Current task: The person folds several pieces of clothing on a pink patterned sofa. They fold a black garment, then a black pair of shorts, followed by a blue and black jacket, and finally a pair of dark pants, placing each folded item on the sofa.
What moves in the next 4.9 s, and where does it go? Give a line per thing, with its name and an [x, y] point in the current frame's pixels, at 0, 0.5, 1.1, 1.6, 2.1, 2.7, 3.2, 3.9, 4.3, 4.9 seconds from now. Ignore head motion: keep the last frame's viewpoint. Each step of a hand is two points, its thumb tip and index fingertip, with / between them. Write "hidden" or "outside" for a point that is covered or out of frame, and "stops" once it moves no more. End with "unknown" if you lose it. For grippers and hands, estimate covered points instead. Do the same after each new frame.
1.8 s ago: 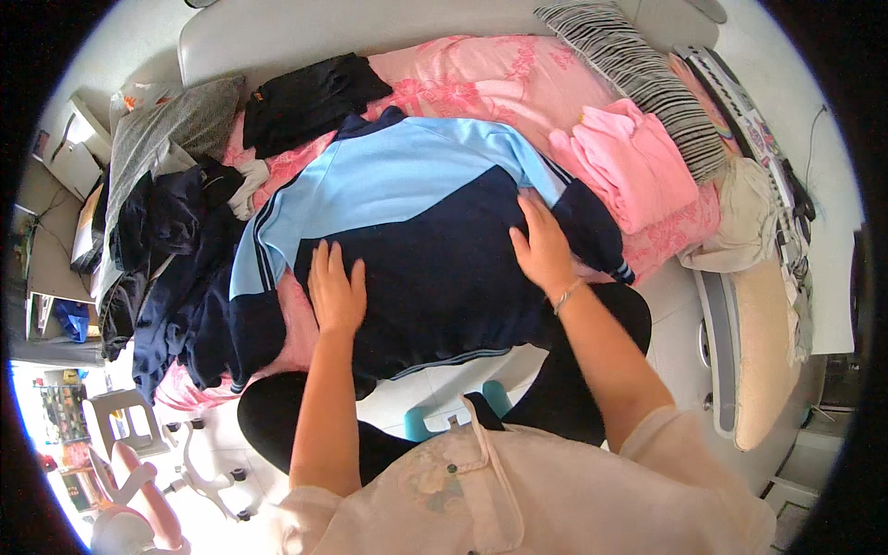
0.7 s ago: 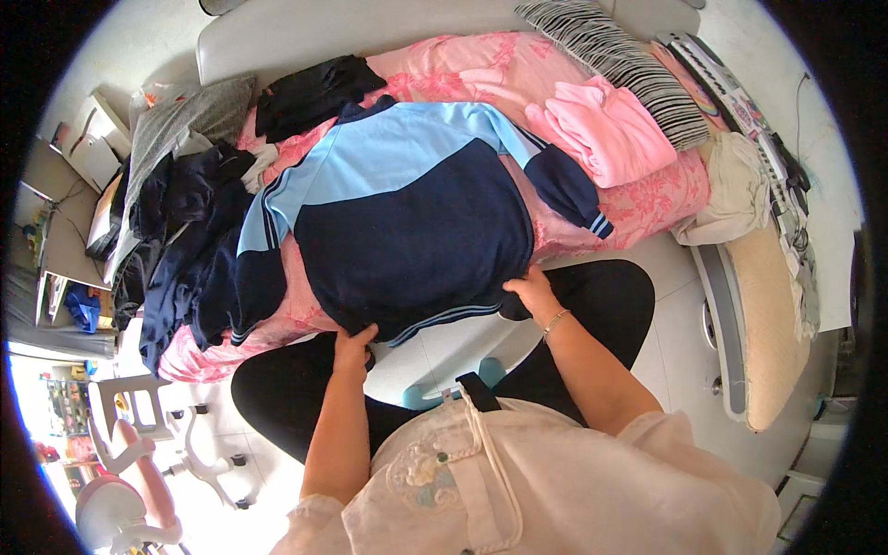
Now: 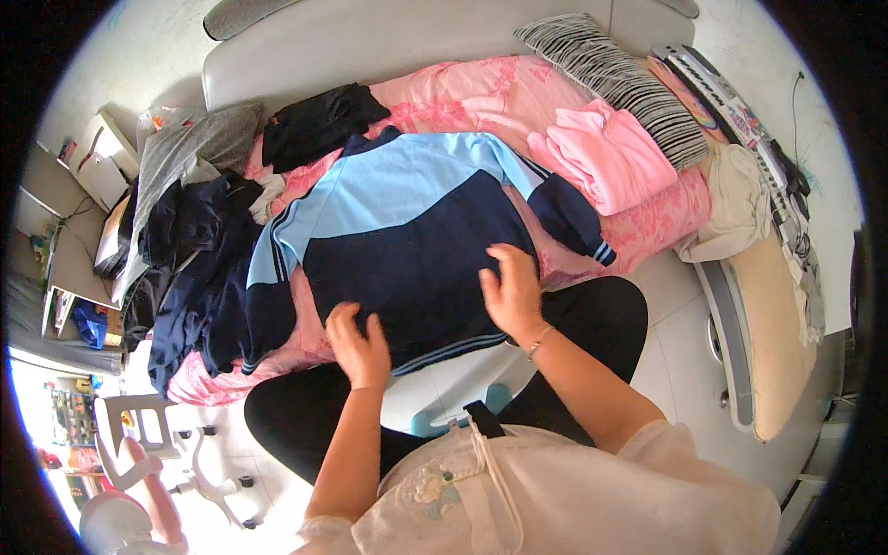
light blue and navy jacket: [409, 243] [409, 243] [409, 243] [406, 235] [411, 230] [414, 243] [422, 233] [430, 239] stops
left hand: [375, 318]/[357, 307] [363, 257]/[334, 242] [351, 234]/[324, 218] [279, 347]/[248, 340] [345, 312]/[345, 301] [371, 353]/[363, 351] [403, 352]/[384, 355] [410, 356]/[396, 354] [396, 342]/[384, 335] [369, 249]/[353, 226]
right hand: [487, 273]/[494, 254] [455, 219]/[468, 190] [450, 186]/[463, 158] [399, 271]/[398, 264] [394, 262]/[366, 293] [378, 214]/[373, 206] [463, 87]/[466, 84] [527, 86]/[527, 84] [521, 108]/[516, 108] [490, 188]/[486, 175]

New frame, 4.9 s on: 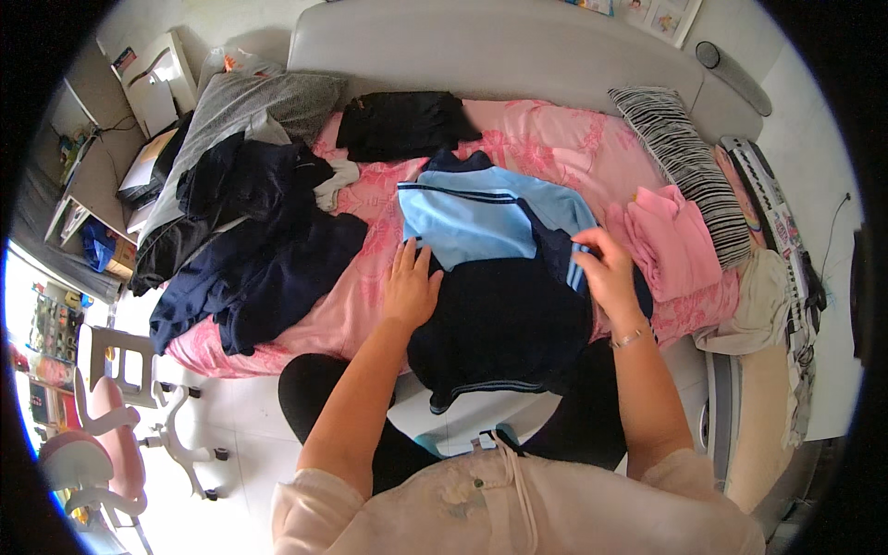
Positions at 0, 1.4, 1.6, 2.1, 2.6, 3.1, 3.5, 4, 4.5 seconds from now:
light blue and navy jacket: [494, 272] [496, 255] [499, 263] [490, 270] [491, 268] [497, 263] [497, 275] [509, 280] [511, 291]
left hand: [436, 273]/[425, 245] [405, 195]/[404, 188] [409, 194]/[412, 191] [420, 198]/[413, 187] [408, 199]/[406, 192] [470, 258]/[458, 229] [471, 254]/[458, 226] [555, 282]/[560, 299] [542, 214]/[566, 220]
right hand: [579, 255]/[579, 242] [529, 418]/[526, 403] [453, 434]/[448, 424] [499, 322]/[507, 316] [506, 295]/[509, 292] [465, 305]/[470, 291] [627, 297]/[642, 287] [591, 294]/[588, 294] [545, 361]/[561, 349]

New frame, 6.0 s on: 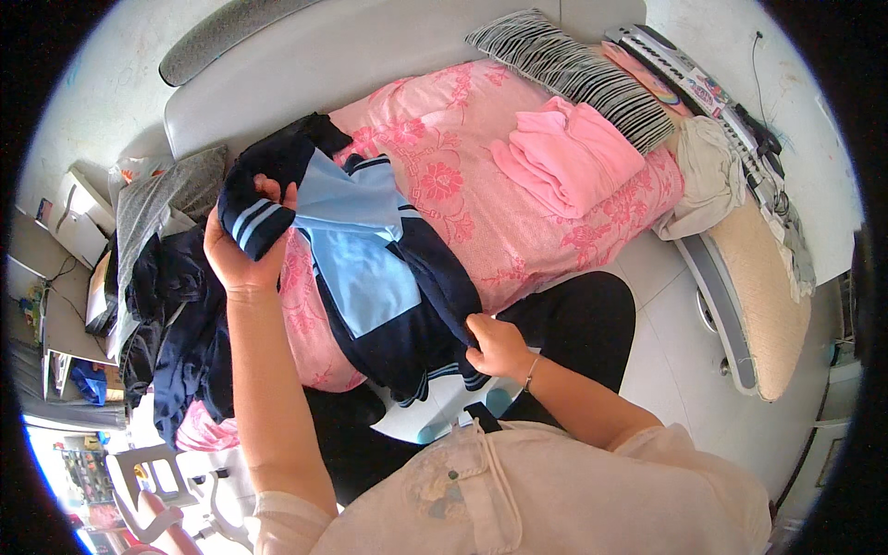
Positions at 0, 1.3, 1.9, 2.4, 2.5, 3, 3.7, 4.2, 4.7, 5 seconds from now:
left hand: [221, 205]/[242, 180] [448, 371]/[447, 368] [451, 376]/[450, 368] [432, 354]/[440, 351] [426, 352]/[434, 344] [418, 353]/[419, 344] [417, 351]/[419, 351] [415, 355]/[414, 349] [444, 358]/[441, 362] [430, 358]/[433, 355]
right hand: [469, 347]/[474, 329] [388, 178]/[393, 187] [394, 164]/[402, 169] [399, 190]/[409, 200] [404, 209]/[414, 217] [454, 317]/[457, 326] [463, 308]/[456, 318] [456, 349]/[453, 341] [459, 334]/[459, 329] [452, 341]/[462, 334]

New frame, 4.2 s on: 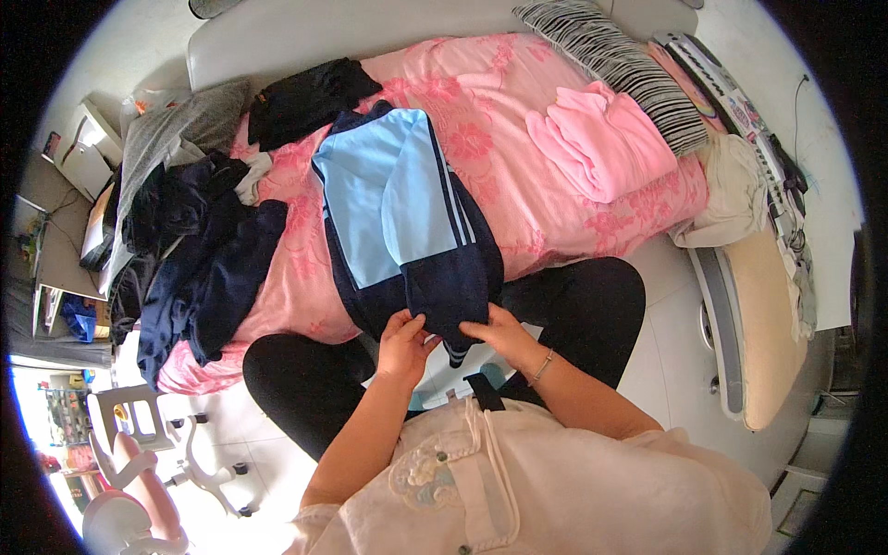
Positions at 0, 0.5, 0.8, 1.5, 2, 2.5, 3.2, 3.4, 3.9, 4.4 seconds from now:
left hand: [418, 316]/[418, 309] [448, 323]/[444, 327] [433, 320]/[437, 319] [468, 359]/[446, 338] [442, 357]/[431, 345] [454, 350]/[449, 343] [453, 338]/[451, 334] [442, 334]/[442, 333] [389, 330]/[370, 331] [399, 330]/[382, 316]
right hand: [463, 315]/[461, 307] [468, 300]/[467, 295] [460, 306]/[470, 301] [461, 309]/[455, 312] [462, 329]/[459, 317] [468, 336]/[461, 316] [465, 332]/[457, 322] [470, 325]/[463, 312] [477, 315]/[502, 283] [467, 321]/[478, 304]

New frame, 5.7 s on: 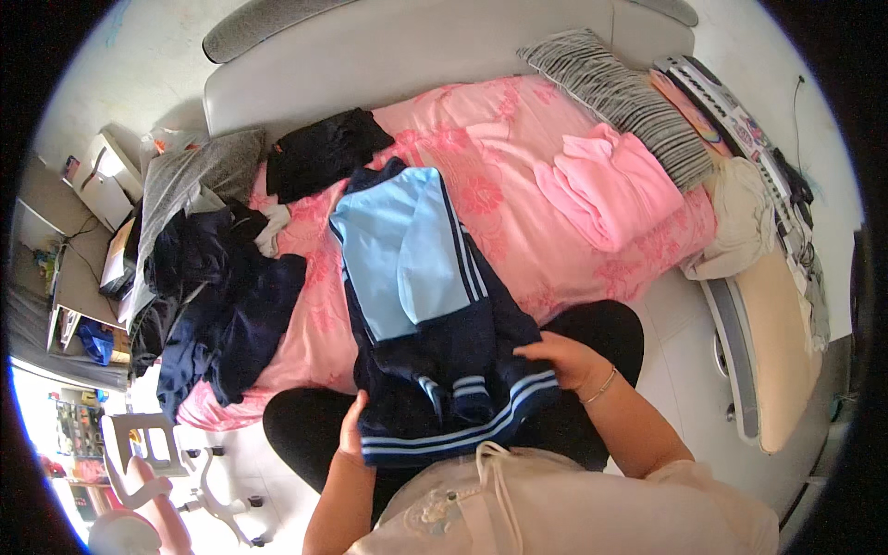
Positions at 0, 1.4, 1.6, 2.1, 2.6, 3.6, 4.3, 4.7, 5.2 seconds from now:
light blue and navy jacket: [423, 298] [398, 221] [392, 221] [373, 190] [413, 269] [411, 273] [410, 268] [502, 208] [617, 175]
left hand: [362, 392]/[388, 381] [363, 257]/[347, 233] [377, 304]/[368, 265] [298, 222]/[288, 206] [334, 239]/[322, 232] [365, 316]/[319, 314] [364, 315]/[361, 306] [443, 248]/[436, 228] [590, 220]/[576, 227]
right hand: [518, 347]/[501, 346] [451, 216]/[455, 183] [466, 267]/[446, 228] [455, 166]/[457, 152] [452, 190]/[464, 179] [471, 272]/[504, 249] [460, 274]/[469, 271] [558, 195]/[562, 184] [646, 169]/[657, 153]

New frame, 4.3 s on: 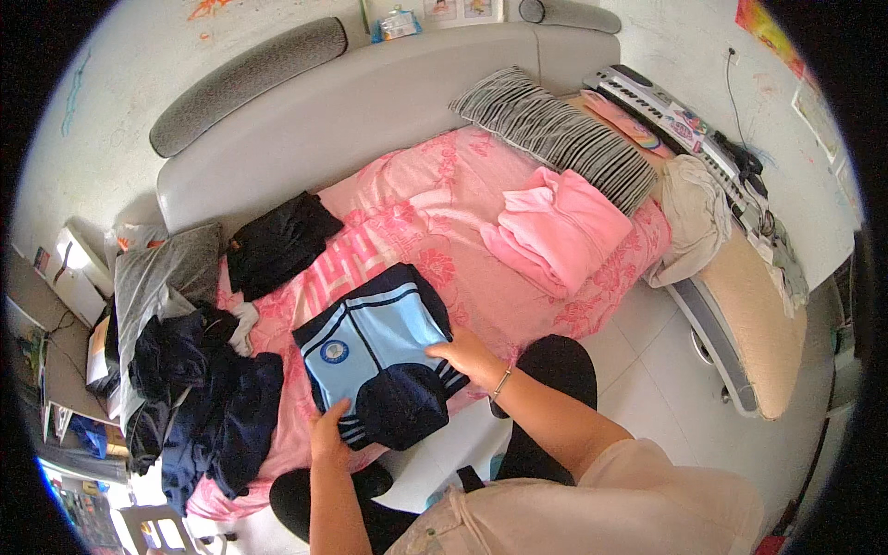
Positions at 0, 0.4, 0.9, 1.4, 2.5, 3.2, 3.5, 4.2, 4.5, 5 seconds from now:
light blue and navy jacket: [380, 352] [454, 289] [564, 220] stops
dark navy pants: [225, 427] [225, 427] [225, 427] [225, 427] [302, 423] [422, 373] [416, 364] [370, 412] [365, 430] [315, 385]
left hand: [346, 401]/[342, 393] [406, 338]/[396, 317] [544, 271]/[533, 278] [466, 348]/[467, 350] [360, 411]/[353, 411] [323, 363]/[390, 343] [345, 368]/[368, 328] [301, 383]/[280, 365] [343, 405]/[315, 364] [162, 368]/[171, 349]
right hand: [428, 351]/[436, 344] [507, 263]/[510, 249] [592, 205]/[600, 184] [553, 225]/[566, 205] [357, 373]/[342, 391] [503, 373]/[432, 315] [491, 315]/[453, 288] [398, 378]/[386, 341] [358, 394]/[341, 377] [435, 353]/[461, 319]

